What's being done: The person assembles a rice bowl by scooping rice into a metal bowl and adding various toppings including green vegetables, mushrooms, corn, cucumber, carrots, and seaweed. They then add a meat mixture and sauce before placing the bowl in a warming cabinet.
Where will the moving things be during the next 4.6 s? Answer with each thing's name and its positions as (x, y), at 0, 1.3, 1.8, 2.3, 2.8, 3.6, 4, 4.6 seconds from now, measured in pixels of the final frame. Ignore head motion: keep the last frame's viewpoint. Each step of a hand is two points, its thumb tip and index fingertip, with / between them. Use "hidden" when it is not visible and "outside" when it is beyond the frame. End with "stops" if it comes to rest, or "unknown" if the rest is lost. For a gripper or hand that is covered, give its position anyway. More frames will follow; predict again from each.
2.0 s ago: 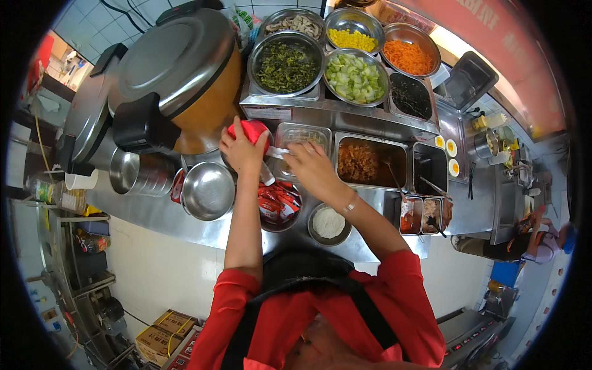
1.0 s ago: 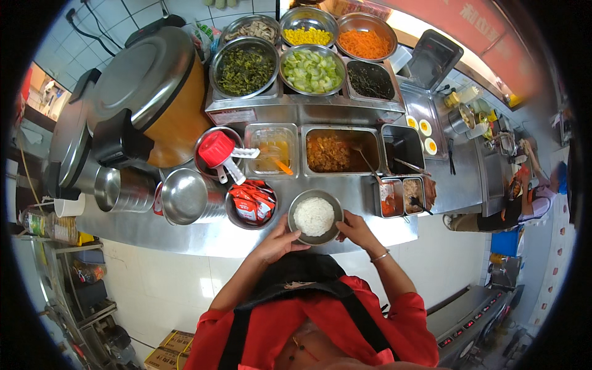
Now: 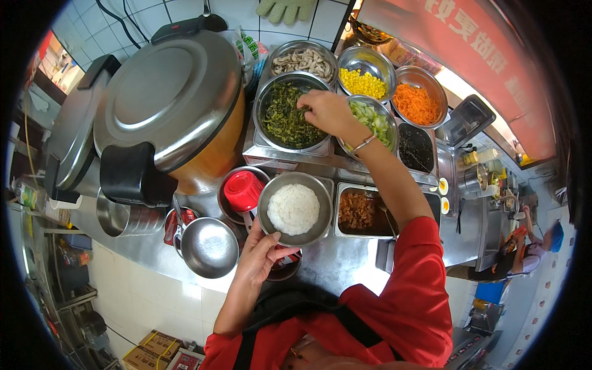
metal bowl of rice: (295, 209) (298, 198) (301, 198) (303, 201) (304, 202) (297, 202) (295, 197) (291, 188)
pinch of chopped dark greens: hidden (289, 179) (292, 182) (290, 191) (294, 190) (287, 188) (286, 184) (279, 175)
pinch of mushroom slices: hidden hidden hidden hidden hidden hidden (306, 60) (318, 52)
left hand: (277, 235)/(270, 207) (285, 223)/(273, 192) (286, 222)/(275, 193) (288, 225)/(278, 196) (289, 226)/(279, 197) (280, 230)/(272, 201) (278, 225)/(269, 197) (275, 217)/(265, 191)
right hand: (308, 113)/(301, 107) (301, 184)/(299, 173) (303, 177)/(297, 173) (295, 191)/(297, 186) (301, 187)/(302, 182) (317, 68)/(310, 56) (313, 68)/(308, 66) (322, 47)/(321, 46)

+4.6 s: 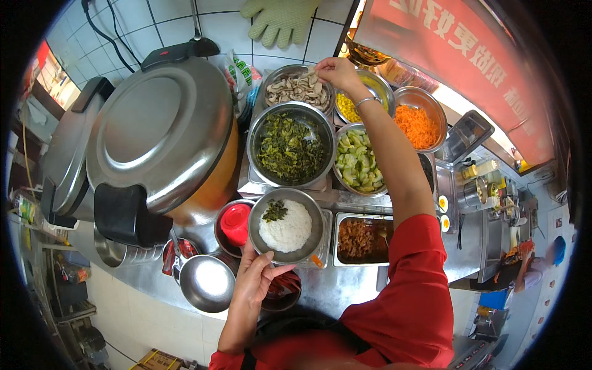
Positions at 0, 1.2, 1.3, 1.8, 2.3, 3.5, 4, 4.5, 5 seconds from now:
metal bowl of rice: (287, 226) (295, 237) (296, 237) (299, 240) (295, 238) (295, 231) (292, 231) (300, 234) (299, 236)
pinch of chopped dark greens: (275, 211) (284, 222) (285, 222) (287, 225) (282, 225) (283, 218) (279, 218) (288, 221) (288, 223)
pinch of mushroom slices: (313, 77) (306, 224) (308, 225) (307, 227) (301, 221) (299, 212) (295, 214) (303, 221) (305, 220)
left hand: (272, 255)/(261, 227) (281, 266)/(268, 234) (282, 267)/(268, 234) (283, 268)/(272, 236) (280, 268)/(269, 237) (286, 262)/(267, 230) (283, 262)/(265, 231) (288, 264)/(270, 233) (287, 265)/(273, 233)
right hand: (317, 72)/(316, 70) (321, 214)/(308, 211) (321, 215)/(308, 212) (318, 221)/(310, 218) (332, 215)/(329, 207) (324, 212)/(325, 211) (334, 207)/(336, 208) (315, 207)/(317, 205) (317, 229)/(314, 224)

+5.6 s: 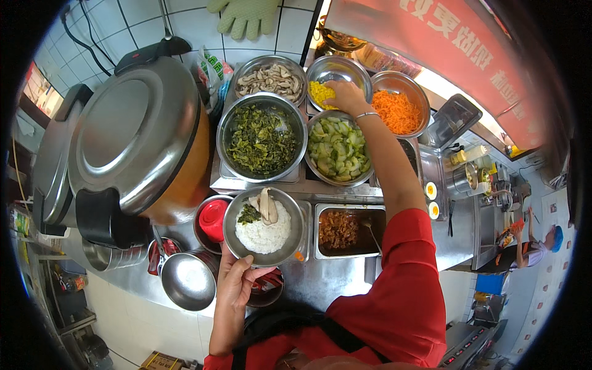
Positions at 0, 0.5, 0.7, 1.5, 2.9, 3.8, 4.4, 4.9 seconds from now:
metal bowl of rice: (264, 227) (269, 219) (271, 216) (274, 215) (292, 231) (292, 226) (289, 223) (288, 221)
pinch of chopped dark greens: (249, 215) (255, 206) (256, 204) hidden hidden (277, 209) (275, 206) (273, 203)
pinch of mushroom slices: (265, 206) (272, 199) (273, 196) (273, 185) hidden (296, 206) (293, 203) (290, 197)
pinch of corn kernels: hidden (341, 87) (344, 88) (259, 224) (279, 233) (281, 223) (278, 219) (276, 217)
pinch of cucumber slices: hidden hidden hidden hidden hidden hidden (338, 117) (302, 226)
left hand: (251, 260)/(240, 229) (255, 251)/(245, 222) (256, 248)/(247, 220) (268, 244)/(253, 219) (283, 258)/(269, 228) (277, 255)/(266, 226) (274, 253)/(263, 224) (277, 249)/(265, 221)
right hand: (328, 102)/(328, 86) (336, 86)/(336, 82) (343, 81)/(343, 81) (269, 227)/(262, 223) (291, 231)/(284, 225) (325, 140)/(326, 124) (339, 119)/(339, 116) (309, 229)/(305, 221)

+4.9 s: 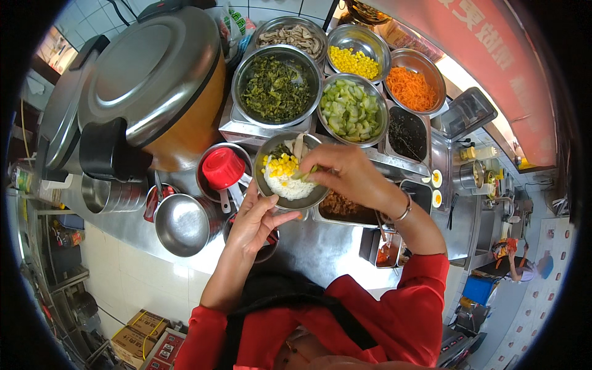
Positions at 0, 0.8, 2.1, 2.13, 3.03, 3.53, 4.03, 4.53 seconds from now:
metal bowl of rice: (292, 171) (296, 174) (297, 180) (297, 180) (299, 183) (291, 182) (280, 177) (294, 167)
pinch of chopped dark greens: (279, 151) (283, 154) (283, 159) (283, 159) (287, 162) (279, 161) (267, 157) (280, 147)
pinch of mushroom slices: (298, 147) (301, 151) (303, 157) (304, 157) (307, 159) (298, 159) (285, 152) (299, 142)
pinch of corn kernels: (281, 166) (285, 169) (286, 175) (286, 175) (288, 177) (279, 177) (268, 172) (283, 161)
pinch of cucumber slices: (306, 173) (312, 176) (316, 178) (316, 178) (319, 181) (310, 179) (298, 173) (313, 162)
pinch of shredded carrot: hidden hidden hidden hidden hidden hidden (408, 92) (383, 100)
left hand: (277, 198)/(269, 169) (278, 201)/(271, 172) (278, 207)/(273, 178) (279, 207)/(273, 178) (278, 211)/(273, 180) (271, 211)/(267, 182) (263, 204)/(256, 179) (277, 194)/(268, 166)
right hand: (313, 177)/(310, 167) (326, 178)/(314, 174) (330, 172)/(328, 165) (329, 173)/(328, 167) (336, 186)/(336, 180) (402, 110)/(402, 97) (408, 90)/(408, 86) (389, 103)/(386, 96)

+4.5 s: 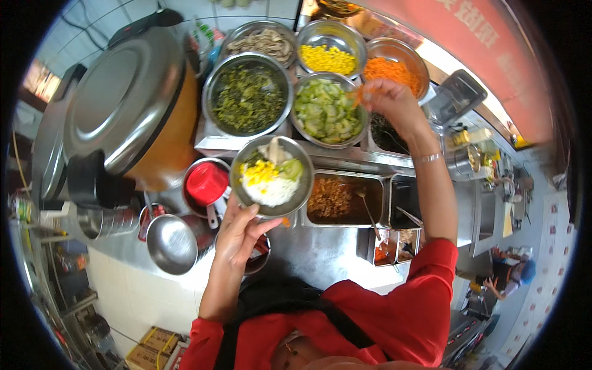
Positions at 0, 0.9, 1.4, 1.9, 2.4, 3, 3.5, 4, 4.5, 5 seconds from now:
metal bowl of rice: (272, 177) (268, 181) (267, 188) (293, 208) (320, 204) (312, 194) (321, 186) (324, 195) (323, 193) (331, 189)
pinch of chopped dark greens: (255, 158) (249, 162) (249, 169) (278, 186) (304, 185) (296, 175) (305, 168) (309, 177) (310, 174) (318, 171)
pinch of mushroom slices: (274, 151) (267, 155) (268, 162) (301, 184) (325, 180) (313, 170) (322, 162) (327, 171) (327, 170) (334, 167)
pinch of corn kernels: (260, 172) (255, 177) (255, 184) (280, 202) (307, 200) (300, 192) (308, 182) (312, 191) (311, 189) (319, 185)
pinch of cucumber slices: (290, 169) (281, 168) (301, 178) (321, 188) (340, 198) (330, 186) (339, 178) (342, 187) (341, 188) (348, 184)
pinch of shredded carrot: (358, 95) (309, 162) (276, 207) (299, 233) (331, 214) (327, 204) (335, 194) (337, 203) (335, 203) (342, 200)
long metal spoon: (395, 140) (395, 140) (395, 140) (395, 140) (395, 140) (395, 140) (400, 139) (405, 139) (409, 138) (401, 137)
left hand: (256, 207)/(246, 179) (256, 213)/(244, 185) (254, 221)/(244, 190) (271, 239)/(267, 202) (302, 237)/(290, 203) (303, 226)/(289, 199) (312, 217)/(294, 189) (313, 225)/(296, 195) (311, 224)/(299, 195) (318, 217)/(309, 191)
right hand: (365, 98)/(361, 91) (291, 198)/(281, 193) (287, 204)/(276, 194) (312, 233)/(306, 226) (382, 177)/(382, 171) (380, 80)/(383, 78) (370, 153)/(370, 147) (410, 155)/(409, 147) (410, 141)/(411, 138) (406, 135)/(399, 134)

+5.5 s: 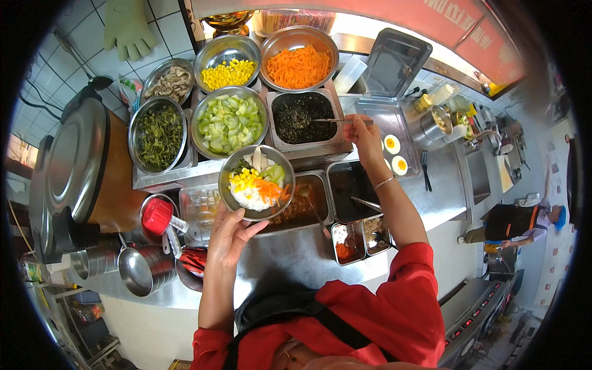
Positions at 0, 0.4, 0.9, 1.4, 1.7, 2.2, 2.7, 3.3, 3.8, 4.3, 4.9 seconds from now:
metal bowl of rice: (257, 182) (257, 177) (261, 170) (262, 169) (262, 170) (260, 177) (231, 252) (248, 284) (262, 286) (258, 284) (256, 277)
pinch of chopped dark greens: (240, 166) (240, 161) (245, 154) hidden hidden hidden hidden hidden hidden hidden hidden
pinch of mushroom slices: (257, 160) (257, 154) (262, 147) (261, 145) (262, 145) (260, 155) (227, 230) (247, 266) (259, 270) (256, 267) (253, 260)
pinch of corn kernels: (244, 179) (243, 174) (249, 166) (240, 168) (240, 169) (249, 172) (219, 249) (237, 281) (252, 286) (249, 283) (246, 275)
pinch of cucumber slices: (274, 174) (274, 169) (279, 160) (282, 157) (282, 158) (279, 168) (247, 242) (262, 280) (275, 282) (272, 280) (270, 273)
pinch of shredded carrot: (271, 191) (271, 186) (275, 176) (282, 176) (283, 177) (281, 187) (252, 259) (262, 291) (279, 293) (275, 292) (271, 286)
long metal spoon: (328, 120) (328, 123) (323, 125) (307, 161) (308, 164) (315, 129) (334, 121) (333, 128) stops
spoonful of seaweed flakes: (298, 119) (298, 120) (282, 123) (259, 165) (257, 170) (256, 188) (229, 264) (243, 293) (259, 297) (254, 295) (251, 288)
left hand: (243, 211)/(236, 188) (243, 207)/(236, 183) (248, 196)/(240, 178) (249, 194)/(242, 175) (250, 196)/(243, 176) (247, 207)/(239, 184) (225, 283)/(216, 255) (236, 306)/(235, 284) (255, 308)/(251, 290) (250, 307)/(246, 287) (245, 299)/(245, 281)
right hand: (357, 115)/(347, 117) (361, 119)/(351, 121) (370, 120)/(356, 122) (350, 160)/(335, 160) (347, 170)/(333, 168) (372, 132)/(356, 132) (338, 126)/(342, 119) (325, 231)/(323, 221) (323, 216)/(322, 212) (330, 219)/(323, 219) (330, 225)/(324, 220)

